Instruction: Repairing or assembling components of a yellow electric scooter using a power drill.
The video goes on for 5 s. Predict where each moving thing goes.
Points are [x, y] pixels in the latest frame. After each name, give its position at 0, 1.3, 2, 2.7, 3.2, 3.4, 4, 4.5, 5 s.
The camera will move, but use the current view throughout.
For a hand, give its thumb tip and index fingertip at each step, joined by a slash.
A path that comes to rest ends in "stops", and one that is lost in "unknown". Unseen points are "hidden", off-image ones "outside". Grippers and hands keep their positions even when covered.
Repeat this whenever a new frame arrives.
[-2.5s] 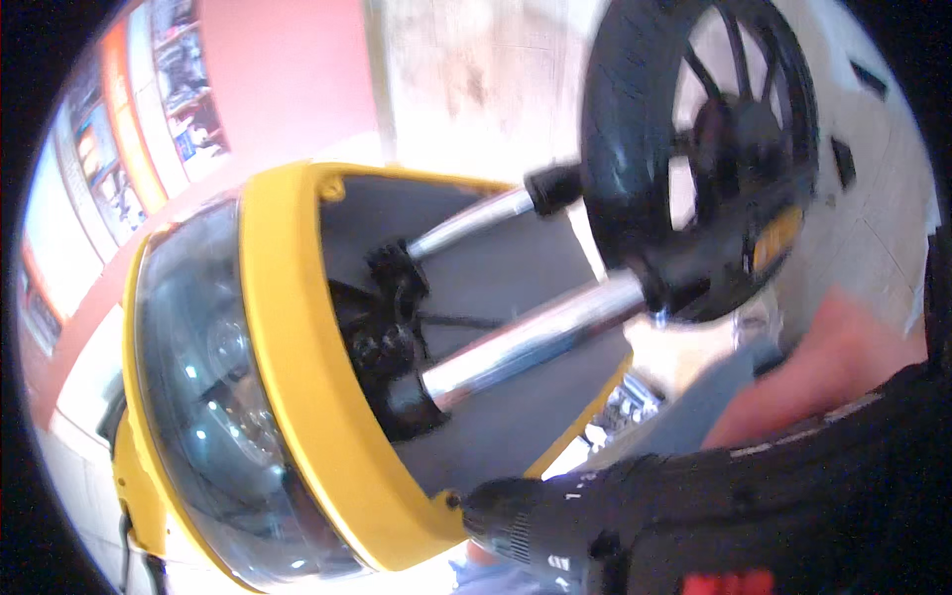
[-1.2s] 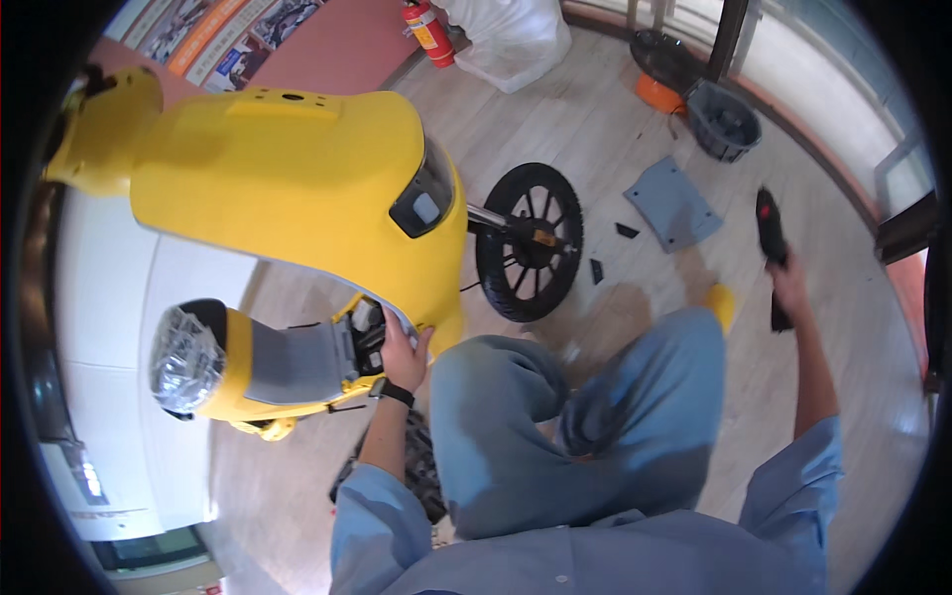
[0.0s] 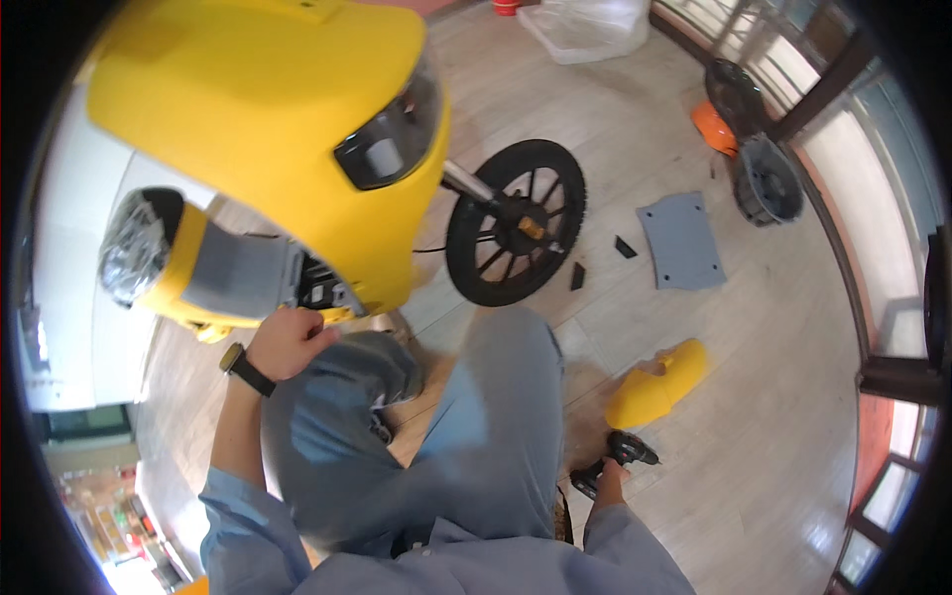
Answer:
black cordless power drill: [625, 449] hidden [518, 541] hidden hidden hidden hidden hidden hidden
small black plastic cover: [577, 275] hidden [400, 306] [328, 273] [370, 283] [373, 283] [378, 276] [382, 274] [386, 273]
left hand: [338, 330]/[310, 341] [231, 287]/[307, 277] [270, 313]/[323, 263] [326, 282]/[329, 265] [376, 297]/[365, 280] [378, 295]/[365, 282] [381, 286]/[360, 275] [373, 281]/[360, 274] [384, 285]/[368, 282]
right hand: [607, 458]/[617, 464] [579, 316]/[581, 315] [430, 330]/[436, 277] [402, 207]/[344, 221] [367, 213]/[366, 223] [363, 226]/[364, 236] [402, 305]/[418, 298] [380, 283]/[408, 291] [381, 274]/[417, 289]

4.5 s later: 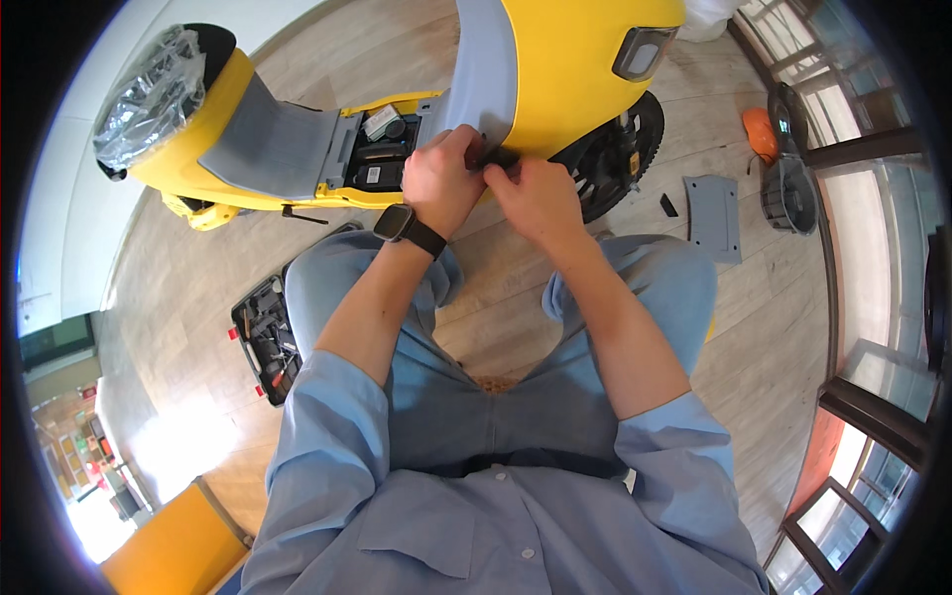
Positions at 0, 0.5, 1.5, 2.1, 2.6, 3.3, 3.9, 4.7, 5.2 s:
small black plastic cover: [500, 158] [499, 159] [497, 149] [506, 156] [552, 146] [619, 137] [549, 165] [523, 165] [497, 154]
left hand: [486, 162]/[473, 151] [490, 171]/[471, 164] [495, 168]/[465, 165] [493, 222]/[464, 206] [347, 326]/[345, 329] [389, 334]/[385, 336] [381, 329]/[376, 332] [323, 297]/[320, 299] [402, 177]/[418, 173]
right hand: [496, 166]/[513, 183] [491, 158]/[517, 185] [512, 166]/[524, 165] [507, 164]/[541, 164] [548, 153]/[576, 151] [614, 145]/[627, 139] [544, 171]/[561, 173] [520, 171]/[543, 182] [495, 168]/[509, 179]

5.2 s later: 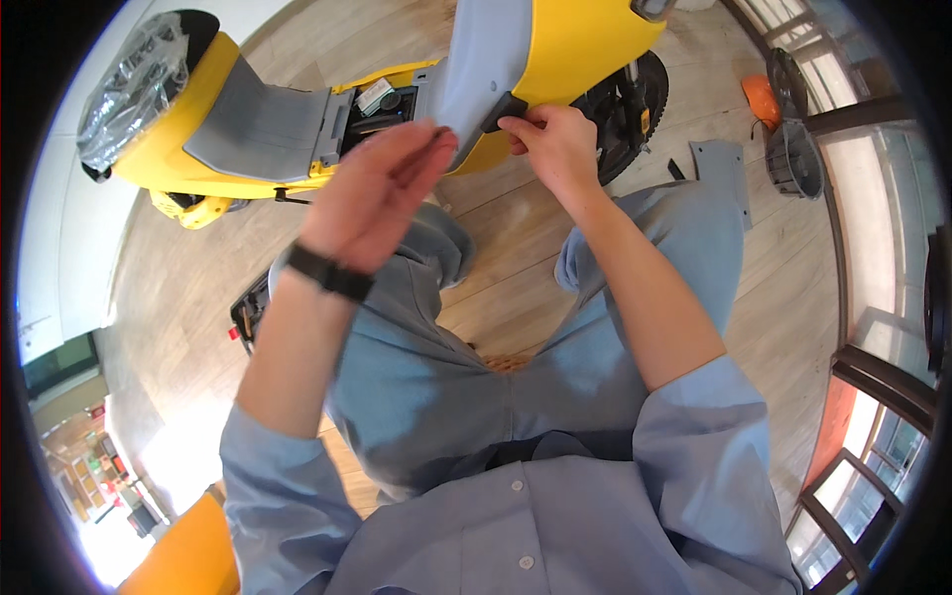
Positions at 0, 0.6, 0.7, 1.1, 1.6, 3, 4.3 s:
small black plastic cover: [504, 112] [491, 110] [490, 109] [488, 108] [492, 110] [492, 112] [434, 108]
left hand: [405, 127]/[422, 124] [480, 135]/[484, 134] [481, 132]/[484, 132] [478, 118]/[482, 118] [478, 125]/[477, 124] [488, 127]/[473, 125] [438, 109]/[421, 111]
right hand: [503, 125]/[518, 137] [503, 135]/[495, 128] [505, 135]/[495, 128] [503, 127]/[496, 126] [498, 125]/[506, 134] [499, 126]/[512, 126] [610, 368]/[623, 383]

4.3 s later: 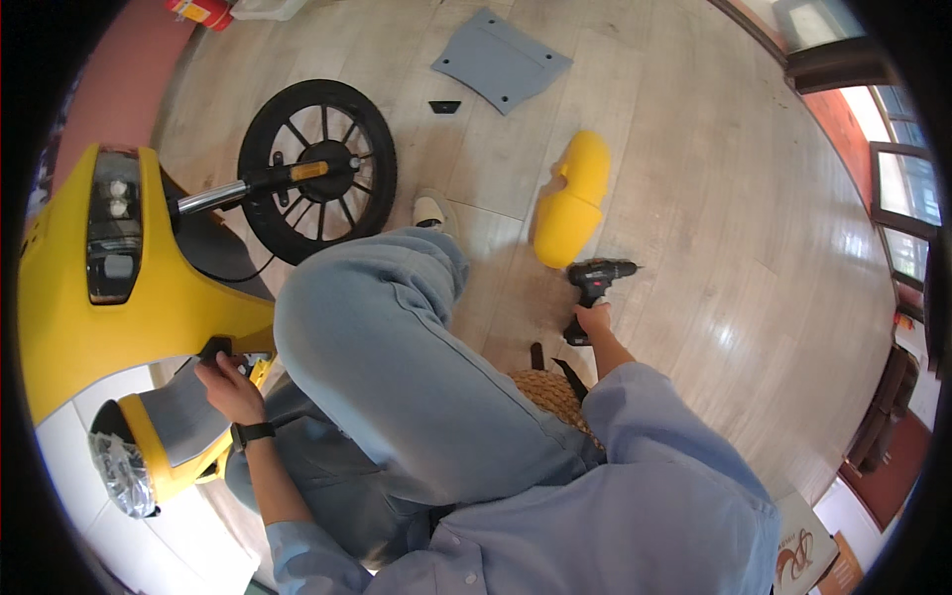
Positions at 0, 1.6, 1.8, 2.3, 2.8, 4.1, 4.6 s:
black cordless power drill: [595, 278] [332, 348] [332, 346] [324, 346] [327, 344] [347, 307] [345, 307]
small black plastic cover: [216, 350] [234, 314] [238, 313] [232, 313] [231, 313] [231, 306] [230, 304]
left hand: [216, 351]/[215, 357] [244, 327]/[236, 332] [246, 326]/[239, 334] [241, 325]/[234, 332] [241, 326]/[234, 330] [243, 317]/[232, 315] [242, 317]/[230, 311]
right hand: [574, 306]/[602, 301] [347, 359]/[326, 331] [344, 354]/[324, 327] [334, 351]/[316, 323] [336, 348]/[316, 322] [356, 319]/[341, 297] [355, 318]/[340, 299]

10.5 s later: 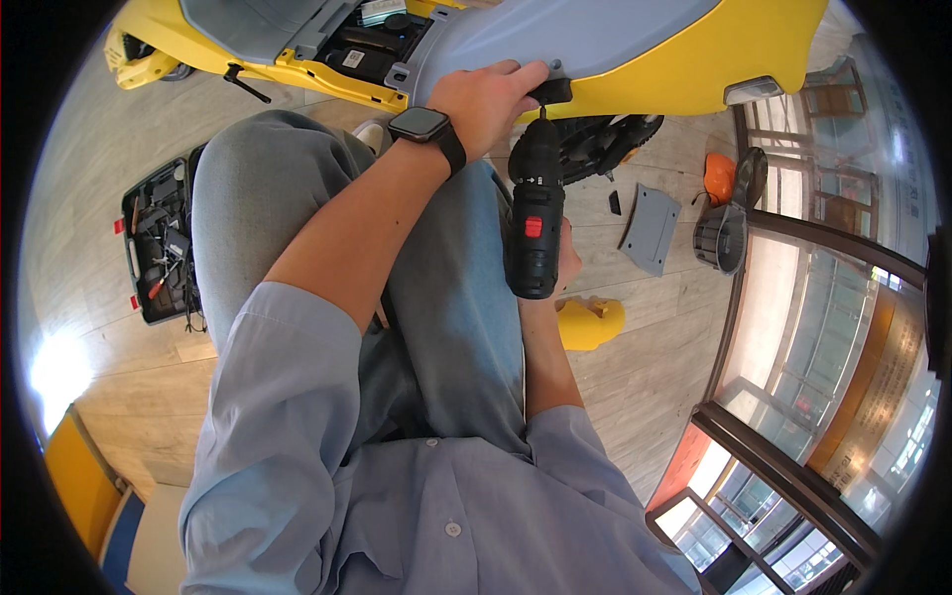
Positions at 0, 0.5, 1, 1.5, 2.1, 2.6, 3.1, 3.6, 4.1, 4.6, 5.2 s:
left hand: [530, 101]/[531, 80] [531, 101]/[529, 82] [522, 105]/[519, 76] [522, 103]/[505, 84] [527, 105]/[507, 88] [530, 101]/[507, 86] [533, 99]/[508, 85] [533, 100]/[509, 86] [537, 100]/[513, 86] [531, 96]/[512, 88] [530, 82]/[513, 74]

